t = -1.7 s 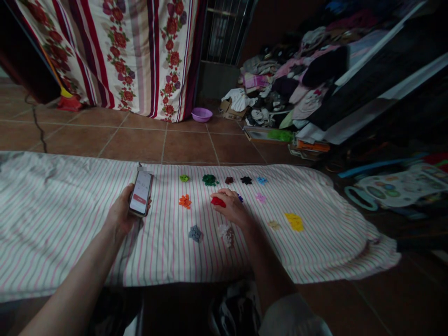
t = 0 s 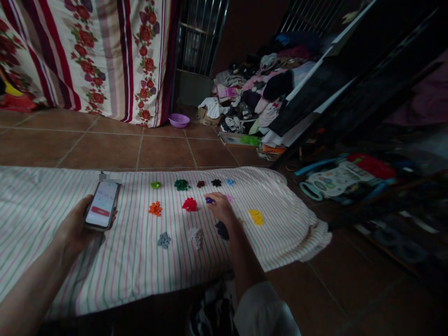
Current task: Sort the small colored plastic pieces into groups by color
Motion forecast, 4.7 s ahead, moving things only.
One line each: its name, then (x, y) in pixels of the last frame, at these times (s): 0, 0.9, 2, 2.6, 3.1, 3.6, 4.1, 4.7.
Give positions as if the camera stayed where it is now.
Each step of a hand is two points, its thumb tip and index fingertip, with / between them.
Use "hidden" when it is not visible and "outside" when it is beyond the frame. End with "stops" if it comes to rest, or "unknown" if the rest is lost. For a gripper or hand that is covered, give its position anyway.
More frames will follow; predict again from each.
right hand: (211, 205)/(205, 198) (230, 200)/(226, 195) (230, 199)/(228, 195) (232, 197)/(232, 194) (239, 201)/(232, 194) stops

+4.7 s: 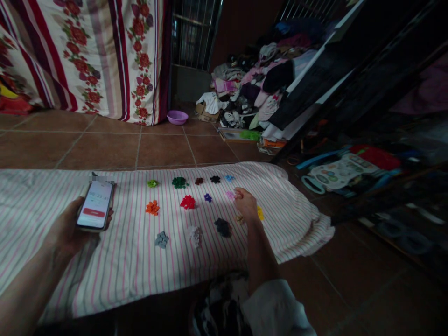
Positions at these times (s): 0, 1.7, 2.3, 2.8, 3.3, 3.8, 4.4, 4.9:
right hand: (239, 197)/(234, 190) (248, 209)/(249, 204) (251, 206)/(247, 207) (256, 205)/(250, 201) (251, 207)/(248, 206) (248, 208)/(247, 210) (250, 208)/(246, 209) (250, 209)/(246, 204)

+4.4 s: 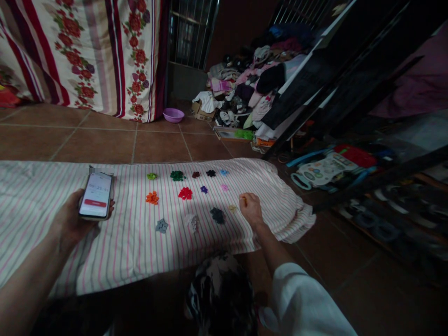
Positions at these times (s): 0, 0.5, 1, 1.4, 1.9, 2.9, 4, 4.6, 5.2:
smartphone with lit timer screen: (97, 195) (96, 196) (96, 195) (96, 194) (99, 195) (89, 201) stops
left hand: (88, 195)/(103, 189) (87, 195)/(102, 190) (86, 194)/(103, 190) (85, 192)/(104, 190) (87, 192)/(105, 191) (75, 198)/(94, 196) (73, 200)/(93, 196) stops
right hand: (242, 199)/(239, 200) (243, 199)/(239, 195) (228, 210)/(224, 206) (228, 209)/(225, 208) (233, 206)/(227, 202) (133, 234)/(123, 231) (191, 219)/(188, 212) (199, 230)/(199, 215) (195, 229)/(194, 215)

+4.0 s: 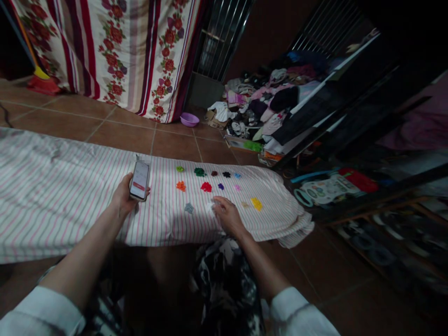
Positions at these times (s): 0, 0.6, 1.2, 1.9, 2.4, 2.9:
smartphone with lit timer screen: (140, 179) (140, 181) (139, 181) (140, 174) (141, 168) (144, 167)
left hand: (132, 176)/(142, 177) (132, 177)/(143, 179) (131, 177)/(143, 179) (130, 172)/(143, 170) (131, 168)/(142, 162) (134, 166)/(147, 162)
right hand: (214, 206)/(211, 201) (217, 218)/(218, 206) (215, 216)/(214, 205) (171, 188)/(166, 180) (160, 181)/(152, 172) (157, 190)/(148, 179)

